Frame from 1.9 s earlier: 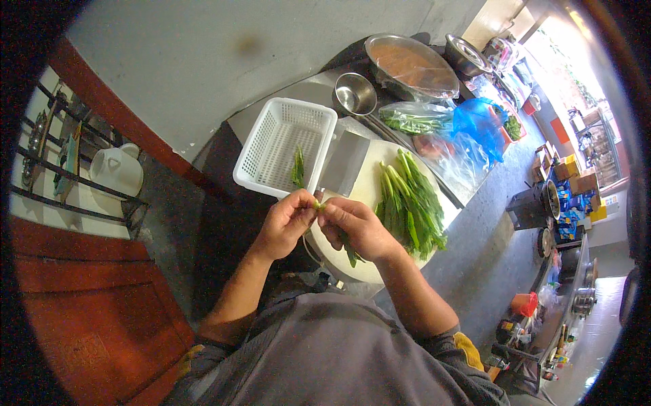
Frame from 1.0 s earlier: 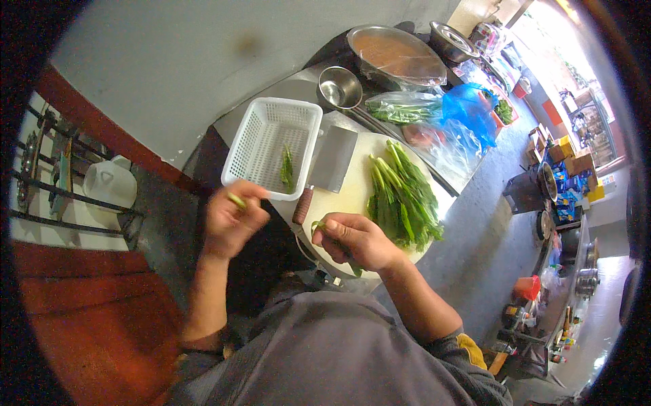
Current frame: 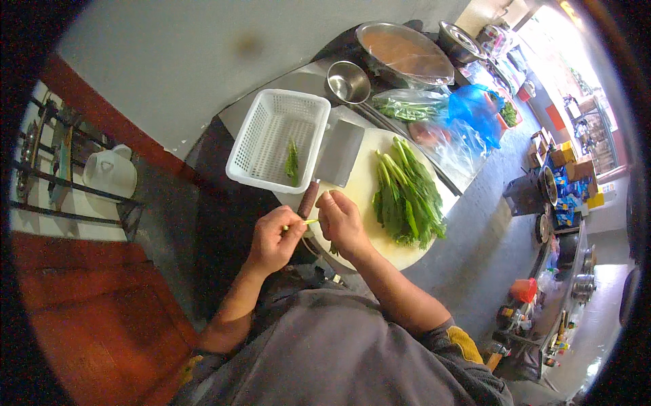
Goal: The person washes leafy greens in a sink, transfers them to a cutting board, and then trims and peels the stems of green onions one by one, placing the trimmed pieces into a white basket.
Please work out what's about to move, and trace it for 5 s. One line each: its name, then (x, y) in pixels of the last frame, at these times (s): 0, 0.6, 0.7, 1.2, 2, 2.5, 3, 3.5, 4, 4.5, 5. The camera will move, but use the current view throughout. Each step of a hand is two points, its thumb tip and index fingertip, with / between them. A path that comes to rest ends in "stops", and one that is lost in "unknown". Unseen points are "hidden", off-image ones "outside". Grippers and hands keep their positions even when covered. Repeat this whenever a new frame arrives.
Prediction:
leafy green sprig: (328, 231) (339, 192) (331, 184) (316, 160) (314, 242) (286, 344) (271, 350) (252, 331) (258, 340) outside (271, 379)
short pale green stem piece: hidden (229, 237) (222, 236) (227, 276) hidden hidden outside (237, 404) outside outside outside
left hand: (307, 226)/(300, 231) (245, 228)/(251, 239) (236, 228)/(244, 238) (243, 269)/(248, 271) outside outside outside (234, 393)/(239, 383) outside/(245, 399) outside outside
right hand: (325, 193)/(317, 208) (343, 157)/(329, 162) (335, 147)/(321, 152) (325, 130)/(307, 133) (285, 285)/(282, 296) (248, 396)/(243, 394) outside/(229, 402) (270, 398)/(270, 392) (271, 395)/(270, 394) outside outside

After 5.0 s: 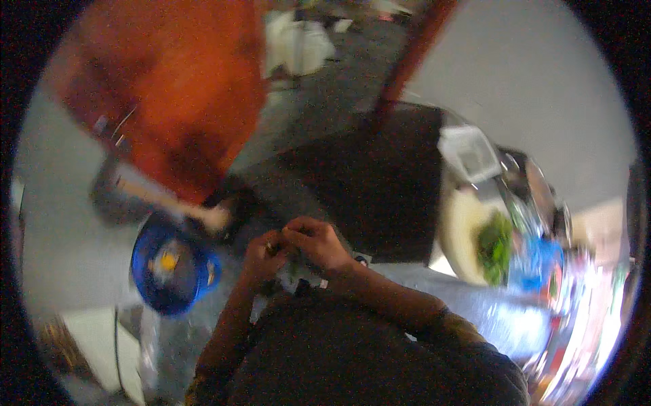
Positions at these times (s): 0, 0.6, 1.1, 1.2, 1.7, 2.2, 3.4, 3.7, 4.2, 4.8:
leafy green sprig: (288, 259) (465, 154) stops
short pale green stem piece: (270, 248) (438, 178) (438, 178) (441, 186) (449, 192) (445, 193) (440, 193) (437, 197) (442, 188) (424, 167)
left hand: (286, 244)/(286, 241) (430, 165)/(443, 166) (436, 174)/(440, 155) (433, 183)/(439, 173) (440, 192)/(442, 187) (438, 202)/(436, 201) (430, 193)/(432, 188) (429, 196)/(428, 193) (440, 190)/(440, 186) (420, 150)/(425, 151)
right hand: (292, 227)/(288, 228) (458, 188)/(450, 186) (447, 192)/(442, 195) (449, 190)/(445, 195) (460, 193)/(454, 198) (456, 194)/(455, 195) (456, 194)/(451, 193) (453, 198)/(448, 198) (452, 190)/(446, 193) (473, 200)/(472, 201)

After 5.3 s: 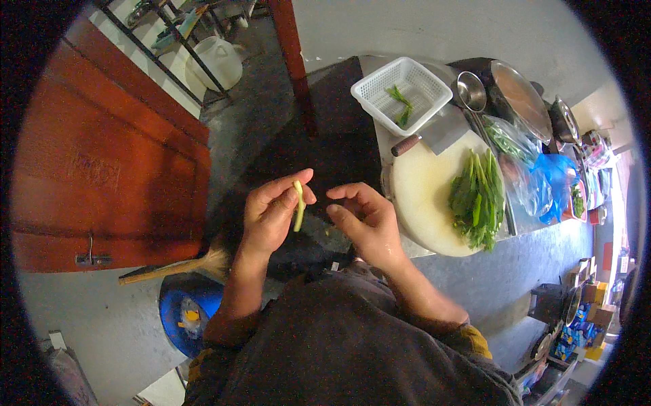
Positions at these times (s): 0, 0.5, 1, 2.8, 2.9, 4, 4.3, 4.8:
white plastic basket: (401, 95) (401, 95) (401, 95) (401, 95) (401, 95) (383, 75) (356, 47) (409, 88)
cleaver with wooden handle: (440, 131) (440, 131) (440, 131) (440, 131) (440, 131) (446, 130) (421, 101) hidden
short pale green stem piece: (299, 206) (321, 222) (371, 189) hidden hidden (416, 85) stops
left hand: (294, 190)/(307, 174) (332, 203)/(337, 195) (399, 166)/(398, 161) (245, 244)/(249, 233) (257, 234)/(261, 223) (330, 75)/(338, 79) (297, 54)/(306, 57) (362, 64)/(371, 68)
right hand: (332, 210)/(331, 200) (347, 203)/(347, 202) (421, 200)/(416, 204) (393, 223)/(389, 222) (409, 227)/(405, 226) (401, 141)/(413, 154) (378, 120)/(388, 125) (402, 127)/(402, 132)

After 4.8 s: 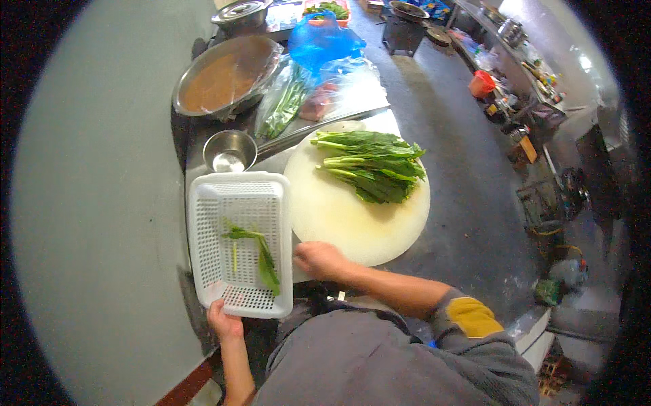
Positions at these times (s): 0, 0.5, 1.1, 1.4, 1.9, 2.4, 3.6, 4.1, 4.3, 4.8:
white plastic basket: (241, 244) (243, 232) (249, 211) stops
long thick green stalk: hidden (360, 173) (392, 154) (391, 204) (393, 212) (394, 234) (202, 233) (230, 215) (242, 211) (244, 216)
left hand: (220, 302)/(217, 285) (215, 279)/(216, 267) (234, 267)/(230, 259) (219, 261)/(209, 249) (407, 188)/(405, 187) (408, 199)/(398, 207) (179, 199)/(193, 199) (202, 194)/(219, 184) (222, 195)/(235, 189) (249, 207)/(253, 210)
right hand: (297, 256)/(301, 254) (346, 179)/(348, 174) (390, 151)/(390, 145) (392, 195)/(389, 193) (393, 220)/(389, 208) (412, 219)/(415, 217) (233, 196)/(241, 189) (250, 238)/(248, 233) (255, 237)/(255, 223) (259, 222)/(266, 218)

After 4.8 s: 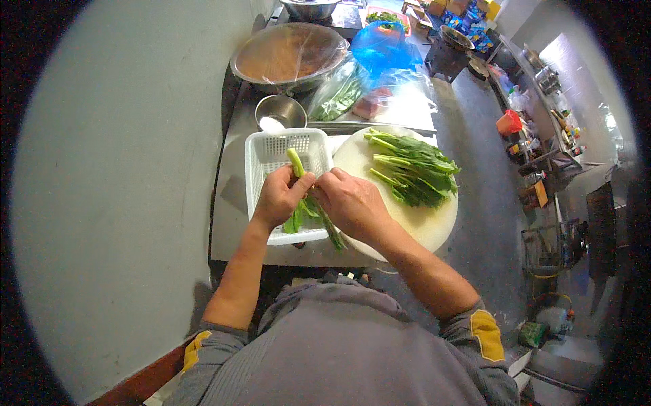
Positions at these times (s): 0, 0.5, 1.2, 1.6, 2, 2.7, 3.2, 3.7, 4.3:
long thick green stalk: (304, 183) (297, 194) (272, 184) (287, 173) (288, 170) (275, 179) (294, 184) (194, 158) (310, 214)
left hand: (312, 175)/(311, 181) (278, 157)/(287, 170) (253, 158)/(266, 166) (282, 167)/(294, 166) (291, 179)/(297, 175) (255, 177)/(256, 161) (283, 189)/(297, 186) (185, 154)/(196, 147) (316, 214)/(316, 202)
right hand: (321, 192)/(327, 190) (319, 170)/(314, 185) (299, 207)/(292, 213) (308, 201)/(296, 210) (310, 202)/(310, 211) (296, 199)/(287, 207) (301, 194)/(296, 208) (317, 223)/(314, 238) (325, 215)/(322, 220)

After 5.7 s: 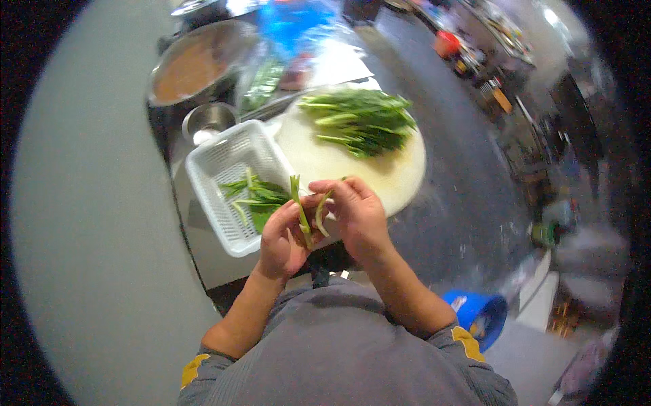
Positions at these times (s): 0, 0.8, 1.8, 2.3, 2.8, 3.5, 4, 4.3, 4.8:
long thick green stalk: (301, 211) (424, 267) (468, 246) (468, 269) (479, 274) (476, 267) (460, 233) (467, 255) (480, 270)
left hand: (293, 205)/(315, 199) (418, 271)/(420, 267) (469, 237)/(472, 233) (463, 255)/(478, 236) (472, 275)/(477, 269) (475, 263)/(476, 260) (461, 210)/(467, 212) (474, 241)/(475, 244) (477, 270)/(479, 266)
right hand: (335, 188)/(324, 188) (442, 265)/(435, 262) (466, 278)/(462, 275) (476, 282)/(478, 278) (485, 280)/(476, 283) (485, 269)/(480, 270) (500, 294)/(495, 298) (496, 277)/(492, 275) (488, 272)/(482, 272)

